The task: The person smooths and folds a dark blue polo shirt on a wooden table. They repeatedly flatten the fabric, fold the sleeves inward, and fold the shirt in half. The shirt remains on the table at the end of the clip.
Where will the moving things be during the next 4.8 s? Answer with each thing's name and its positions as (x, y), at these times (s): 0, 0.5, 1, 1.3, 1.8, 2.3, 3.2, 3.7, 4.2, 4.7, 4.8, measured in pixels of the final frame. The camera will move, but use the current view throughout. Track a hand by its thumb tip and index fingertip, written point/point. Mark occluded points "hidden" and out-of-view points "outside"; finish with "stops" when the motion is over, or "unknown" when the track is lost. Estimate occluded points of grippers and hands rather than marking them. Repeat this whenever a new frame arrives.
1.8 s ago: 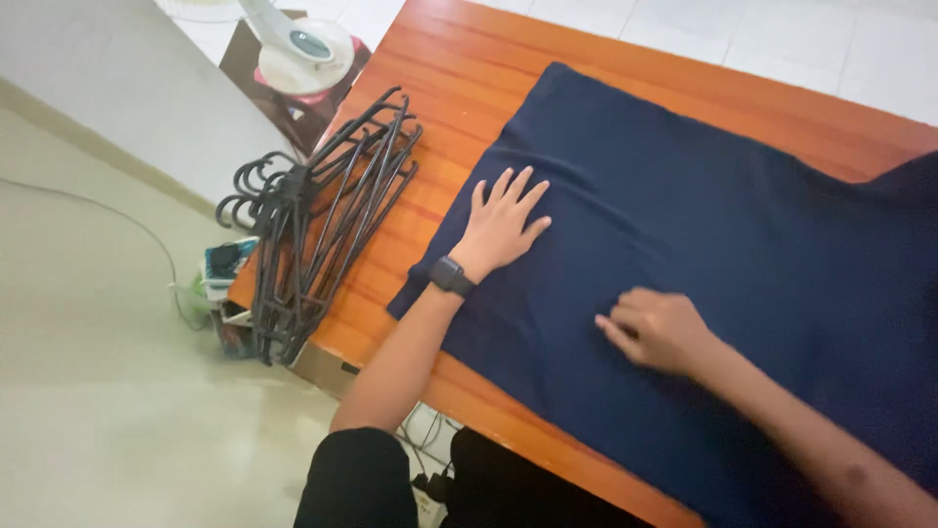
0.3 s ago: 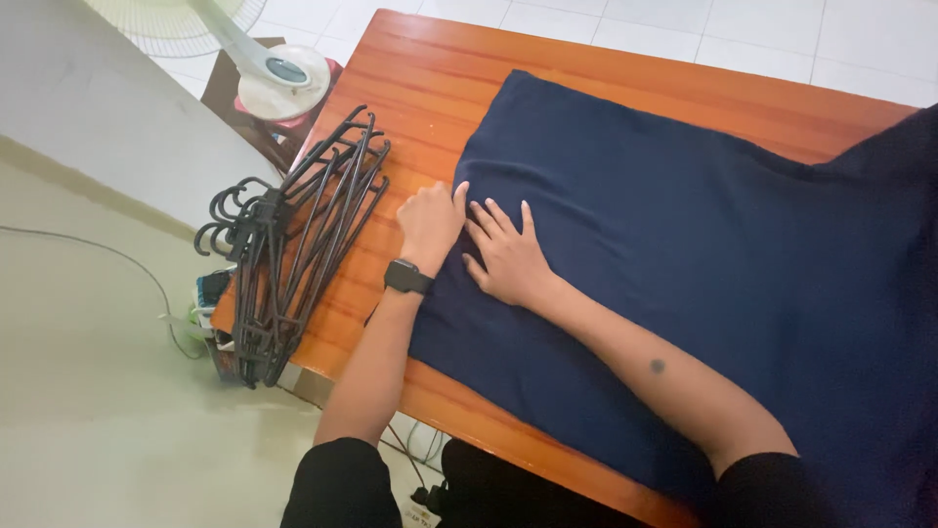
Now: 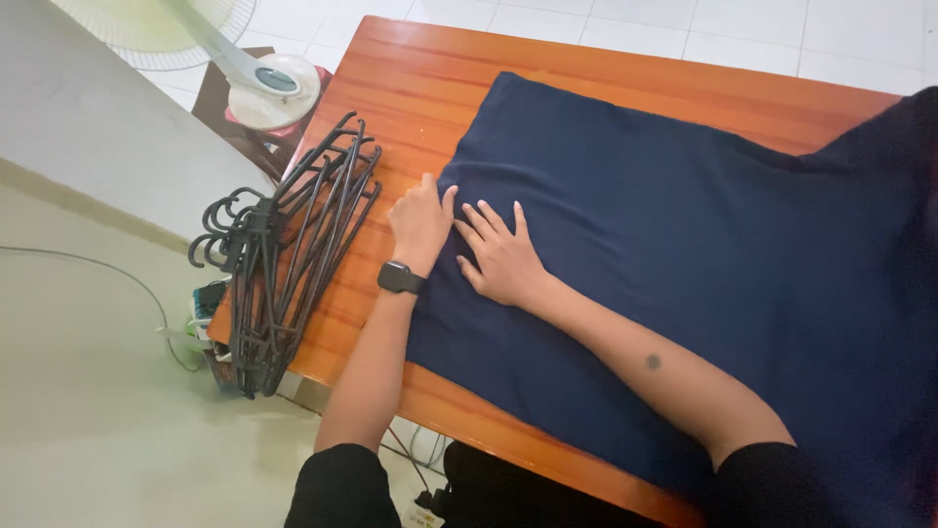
dark blue polo shirt: (689, 290) (698, 296) (670, 311) (683, 318) (677, 308) (671, 310) (702, 318) (686, 304) (680, 289) stops
left hand: (454, 189)/(430, 193) (446, 182)/(429, 193) (440, 189)/(412, 185) (762, 336)/(779, 285) (855, 429)/(882, 378) (860, 430)/(890, 381) (513, 237)/(503, 194) (470, 192)/(480, 180) (469, 183)/(475, 174) stops
right hand: (462, 259)/(458, 221) (625, 342)/(629, 294) (817, 359)/(844, 319) (861, 345)/(890, 306) (848, 343)/(868, 318) (841, 343)/(859, 325) (832, 333)/(848, 296) (478, 282)/(482, 236) (439, 258)/(446, 217) (447, 260)/(456, 218) (458, 266)/(467, 222)

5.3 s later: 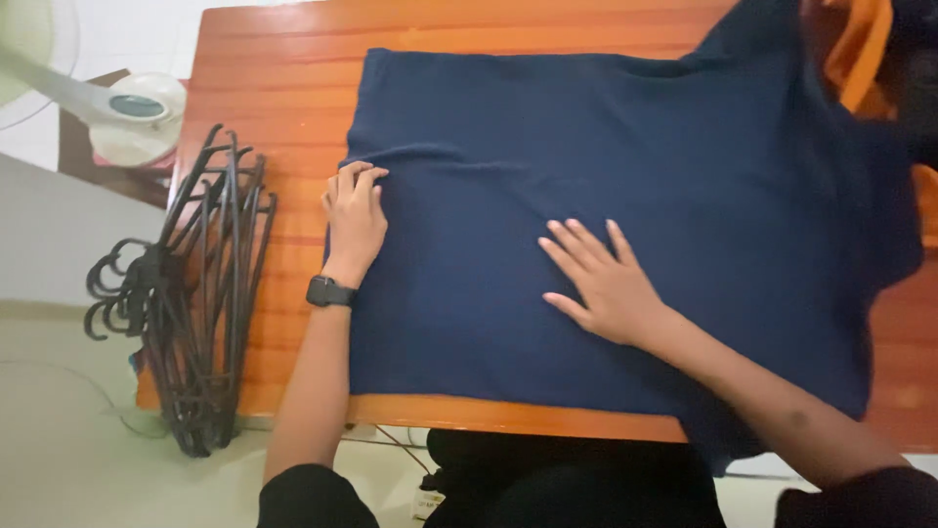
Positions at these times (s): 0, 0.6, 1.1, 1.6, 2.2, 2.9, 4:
dark blue polo shirt: (613, 227) (603, 241) (579, 236) (600, 237) (614, 228) (573, 215) (613, 233)
left hand: (376, 188)/(386, 176) (682, 240)/(716, 224) (790, 308)/(802, 239) (671, 299)/(682, 238) (397, 213)/(391, 188) (349, 194)/(366, 187) (397, 213)/(404, 182)
right hand: (548, 298)/(546, 242) (926, 227)/(851, 228) (933, 227)/(872, 234) (877, 208)/(826, 223) (643, 227)/(649, 203) (358, 291)/(359, 240) (710, 304)/(737, 252)

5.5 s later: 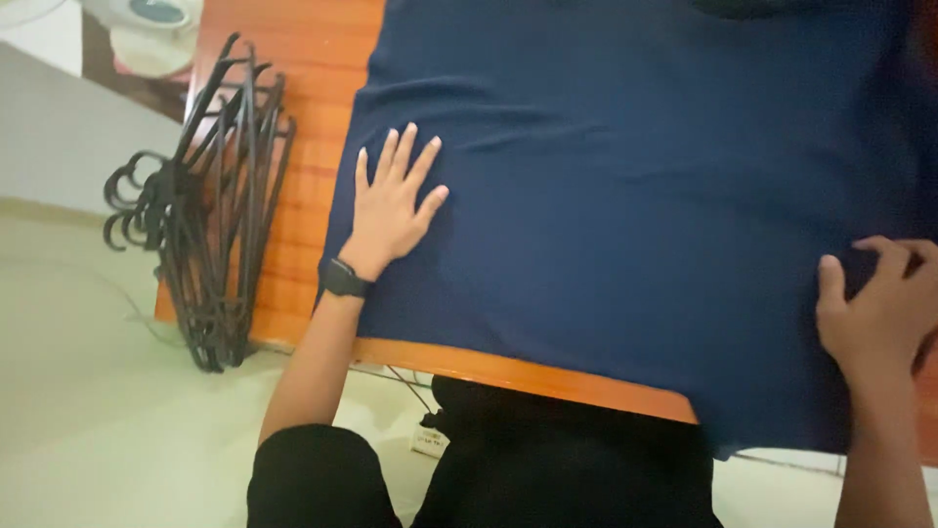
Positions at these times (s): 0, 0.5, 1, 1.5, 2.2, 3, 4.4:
dark blue polo shirt: (638, 183) (596, 193) (578, 185) (595, 176) (643, 178) (634, 183) (630, 175)
left hand: (443, 191)/(434, 142) (338, 145)/(357, 125) (360, 151)/(352, 118) (375, 150)/(375, 125) (392, 145)/(399, 120) (409, 161)/(392, 124) (792, 265)/(830, 207)
right hand: (840, 262)/(871, 243) (470, 192)/(467, 170) (354, 226)/(351, 165) (373, 227)/(365, 171) (696, 256)/(730, 202) (767, 262)/(814, 209) (781, 266)/(846, 211)

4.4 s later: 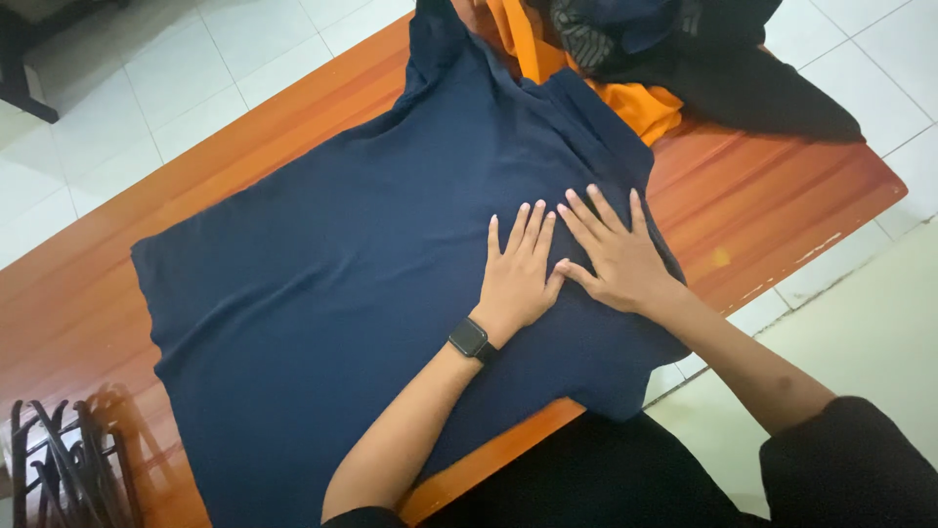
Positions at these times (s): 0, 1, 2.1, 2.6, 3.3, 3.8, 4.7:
dark blue polo shirt: (418, 279) (422, 287) (408, 285) (387, 295) (391, 294) (397, 299) (396, 306)
left hand: (564, 264)/(551, 214) (560, 277)/(547, 220) (226, 370)/(210, 341) (167, 379)/(171, 349) (201, 371)/(195, 348) (214, 372)/(200, 352) (215, 380)/(204, 354)
right hand: (559, 268)/(564, 209) (558, 261)/(559, 208) (477, 289)/(473, 229) (241, 461)/(217, 407) (242, 456)/(216, 405) (248, 460)/(220, 411) (247, 461)/(223, 411)

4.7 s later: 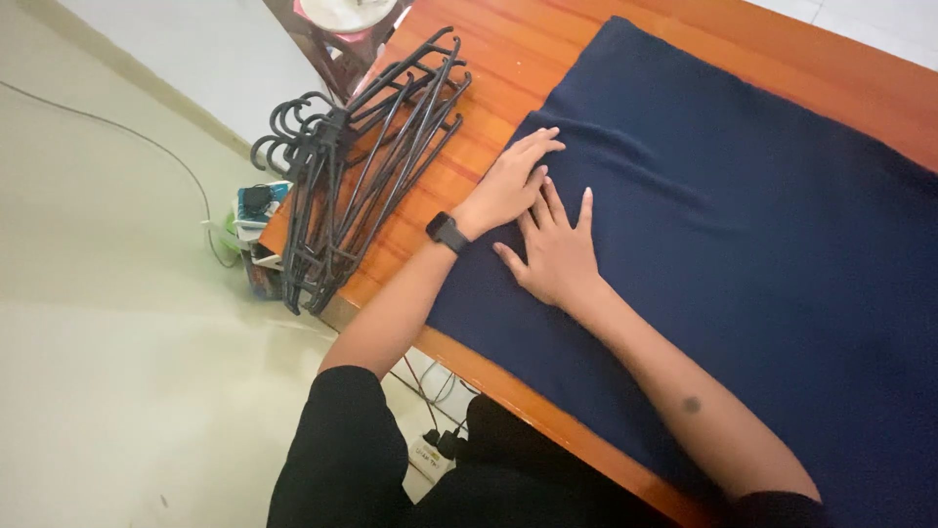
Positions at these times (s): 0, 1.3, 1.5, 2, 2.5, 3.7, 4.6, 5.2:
dark blue polo shirt: (733, 301) (781, 309) (774, 313) (761, 303) (752, 315) (752, 320) (749, 284) (762, 297)
left hand: (540, 170)/(564, 147) (552, 161)/(574, 141) (552, 165)/(574, 147) (545, 172)/(560, 147) (730, 318)/(773, 298) (864, 447)/(935, 438) (864, 453)/(933, 409) (867, 441)/outside
right hand: (496, 244)/(516, 194) (745, 388)/(777, 339) (847, 447)/(906, 412) (924, 466)/outside (901, 459)/(908, 483) outside outside/(933, 470) outside

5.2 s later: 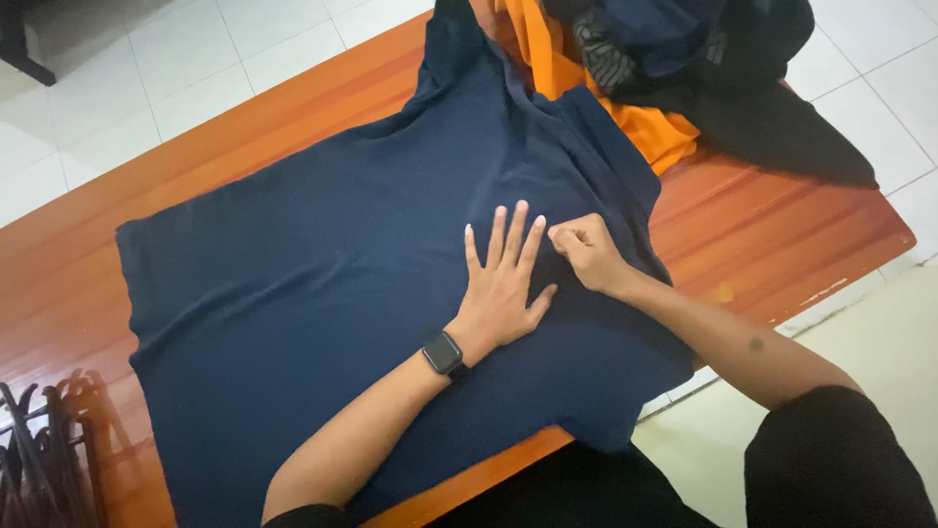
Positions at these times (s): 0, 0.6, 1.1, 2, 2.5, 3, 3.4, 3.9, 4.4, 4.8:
right hand: (553, 236)/(580, 258) (525, 264)/(557, 273) (535, 245)/(567, 262) (541, 237)/(567, 261) (541, 223)/(567, 249) (540, 225)/(565, 251) (541, 230)/(564, 255) (532, 259)/(564, 272) (532, 253)/(564, 265) (530, 226)/(548, 240)

